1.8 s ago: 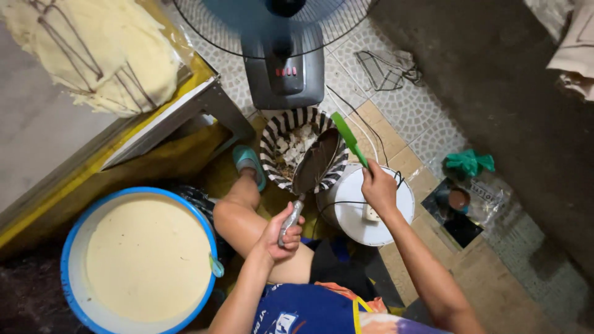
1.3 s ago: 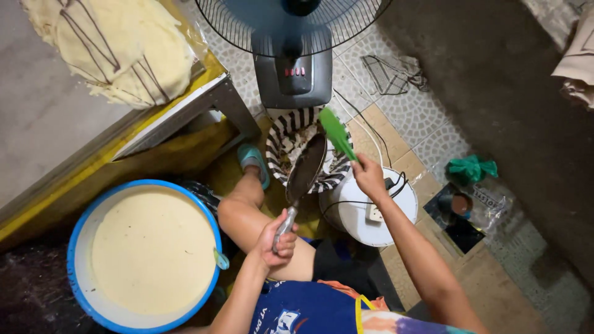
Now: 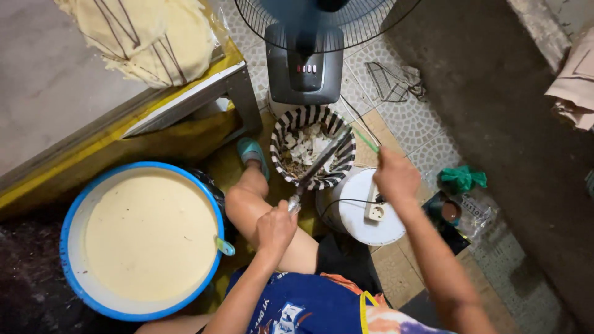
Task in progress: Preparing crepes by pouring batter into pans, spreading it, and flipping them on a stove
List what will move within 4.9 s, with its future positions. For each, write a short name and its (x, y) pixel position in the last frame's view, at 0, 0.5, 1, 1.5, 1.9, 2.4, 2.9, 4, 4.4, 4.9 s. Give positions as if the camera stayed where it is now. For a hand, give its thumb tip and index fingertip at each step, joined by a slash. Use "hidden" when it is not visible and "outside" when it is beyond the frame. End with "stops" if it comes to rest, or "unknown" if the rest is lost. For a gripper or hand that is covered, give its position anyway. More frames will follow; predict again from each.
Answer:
black crepe pan with wrapped handle: (324, 160) (298, 135) outside outside outside (108, 302) (111, 269) (136, 253) (138, 255) (125, 264)
green silicone spatula: (366, 140) (371, 122) (30, 186) outside outside stops
ladle with green handle: (224, 246) (224, 246) (224, 246) (224, 246) (222, 239) (153, 238) (98, 299) (112, 265) (128, 235) (138, 204)
left hand: (296, 212)/(285, 212) (284, 219)/(272, 232) outside outside outside outside (135, 331)/(157, 327) (140, 309)/(166, 305) (167, 327)/(178, 331) outside
right hand: (382, 167)/(376, 152) (380, 158)/(384, 156) (105, 184)/(82, 169) (33, 209)/outside (247, 217)/(252, 211) (200, 187)/(202, 185) (185, 241)/(154, 236) (186, 242)/(159, 229) (198, 226)/(178, 209) (199, 208)/(188, 186)

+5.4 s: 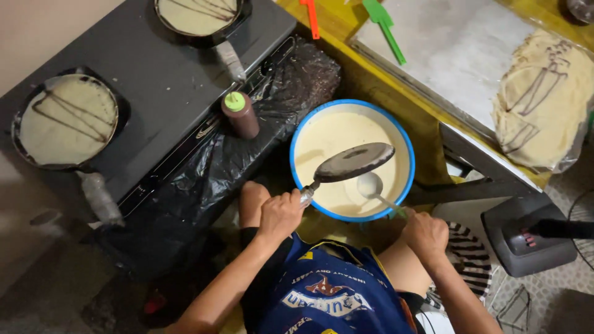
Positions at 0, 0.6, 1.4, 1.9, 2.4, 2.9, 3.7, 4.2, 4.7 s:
black crepe pan with wrapped handle: (354, 162) (348, 149) (234, 10) (198, 11) (216, 21) stops
black crepe pan with wrapped handle: (198, 11) (198, 11) outside (465, 77) (563, 95) (500, 38) (177, 161) (360, 182) (313, 148)
ladle with green handle: (382, 199) (374, 215) (385, 222) stops
chocolate squeeze bottle with green cap: (239, 114) (239, 114) (239, 114) (239, 114) (239, 114) (239, 114) (274, 99) (403, 199) (396, 172)
left hand: (307, 202)/(296, 190) (305, 193)/(294, 193) (261, 56)/(268, 70) (219, 54)/(237, 62) (308, 177)/(325, 192) (393, 176)/(382, 152) (224, 238)/(224, 248) (337, 240)/(327, 246) (306, 225)/(299, 235)
right hand: (413, 224)/(410, 220) (371, 222)/(379, 207) (292, 13)/(283, 21) (484, 169)/(461, 155) (542, 174)/(563, 158) (465, 147)/(455, 159) (259, 115)/(278, 92) (398, 217)/(401, 185) (373, 169)/(395, 145)

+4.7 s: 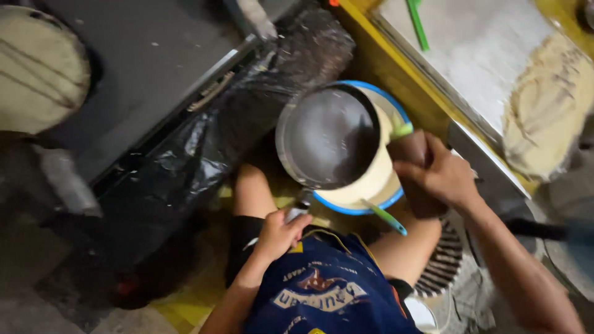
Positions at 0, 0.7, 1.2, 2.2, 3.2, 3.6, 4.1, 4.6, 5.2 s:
black crepe pan with wrapped handle: (329, 136) (292, 137) (336, 149) (329, 124) (382, 162) (396, 159) (357, 148) (364, 159) (340, 139)
ladle with green handle: (384, 217) (403, 197) (419, 181) (414, 142) (419, 165) (434, 165) (438, 173) (391, 207) hidden
chocolate squeeze bottle with green cap: (415, 172) (235, 97) stops
left hand: (309, 218)/(300, 227) (277, 230)/(266, 238) (303, 198)/(284, 202) (299, 170)/(298, 189) (342, 208)/(328, 216) (349, 213)/(339, 221) (321, 200)/(303, 200) (307, 197)/(300, 188) (311, 193)/(302, 205)
right hand: (391, 167)/(413, 140) (349, 196)/(354, 182) (439, 201)/(441, 196) (445, 189)/(448, 165) (436, 216)/(445, 197) (452, 222)/(460, 200) (451, 219)/(457, 204) (407, 225)/(400, 215) (291, 216)/(292, 206)

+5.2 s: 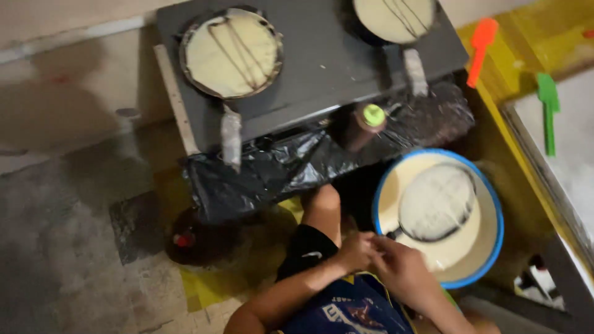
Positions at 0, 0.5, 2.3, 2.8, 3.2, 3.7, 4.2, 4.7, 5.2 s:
black crepe pan with wrapped handle: (436, 202) (364, 89) hidden (251, 65) stops
black crepe pan with wrapped handle: (231, 54) (228, 29) outside (404, 114) (205, 125) (405, 210) (440, 231) (264, 74) (322, 72)
chocolate squeeze bottle with green cap: (364, 126) (364, 126) (364, 126) (361, 127) (359, 128) (466, 264) (508, 323) (395, 145) hidden
left hand: (386, 238)/(371, 245) (314, 165)/(313, 168) (352, 201)/(332, 203) (443, 256)/(436, 241) (247, 236)/(240, 241) (367, 266)/(349, 274) (396, 280)/(380, 286) (313, 191)/(310, 191) (365, 177)/(363, 179)
right hand: (367, 250)/(367, 241) (232, 96)/(227, 104) outside (447, 240)/(406, 232) (331, 146)/(375, 114) (436, 269)/(451, 240) (487, 311)/(500, 304) (369, 157)/(402, 132) (537, 135)/(553, 120)

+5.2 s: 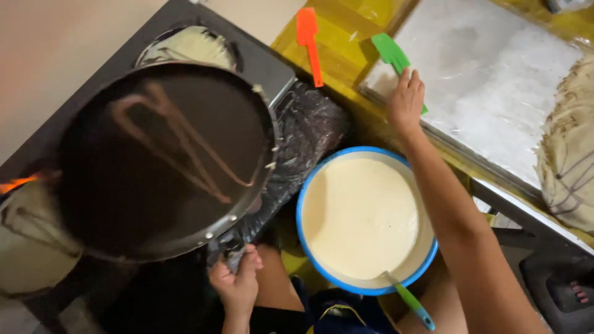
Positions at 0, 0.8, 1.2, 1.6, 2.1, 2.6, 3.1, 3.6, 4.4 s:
black crepe pan with wrapped handle: (167, 160) (543, 321) outside outside outside outside (472, 171) (324, 211) (351, 230)
green silicone spatula: (397, 67) outside outside outside outside outside (542, 179) (463, 112) (463, 112)
ladle with green handle: (409, 301) (409, 301) (409, 301) (409, 301) (409, 301) (409, 301) (409, 301) (409, 301) (462, 283)
left hand: (250, 250)/(253, 250) outside outside outside outside outside (424, 275)/(418, 296) (315, 303)/(318, 295) (313, 282)/(293, 283)
right hand: (405, 87)/(409, 67) outside outside outside outside outside (525, 213)/(530, 198) (420, 239)/(429, 242) (512, 303)/(513, 287)

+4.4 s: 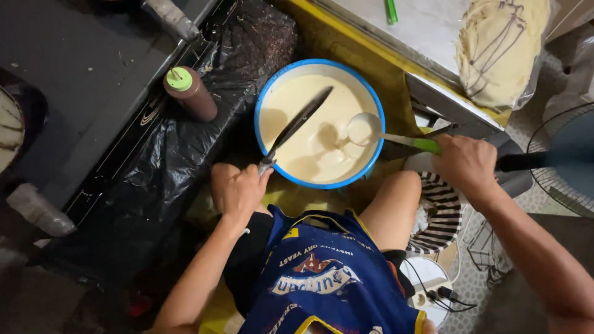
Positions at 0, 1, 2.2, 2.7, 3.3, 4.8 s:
black crepe pan with wrapped handle: (162, 11) (162, 11) (162, 11) (162, 11) (162, 11) (434, 66)
black crepe pan with wrapped handle: (302, 119) (296, 99) (353, 119) (332, 118) (325, 118) outside
ladle with green handle: (394, 138) (353, 95) (379, 118) (367, 158) (355, 177) (367, 179)
left hand: (271, 171)/(253, 178) (288, 166)/(296, 179) (316, 179)/(312, 190) (278, 167)/(265, 158) (276, 167)/(267, 167) (166, 8)/(179, 12)
right hand: (435, 156)/(436, 147) (402, 144)/(402, 117) (417, 166)/(423, 146) (395, 180)/(390, 168) (358, 186)/(361, 182) (448, 156)/(436, 146)

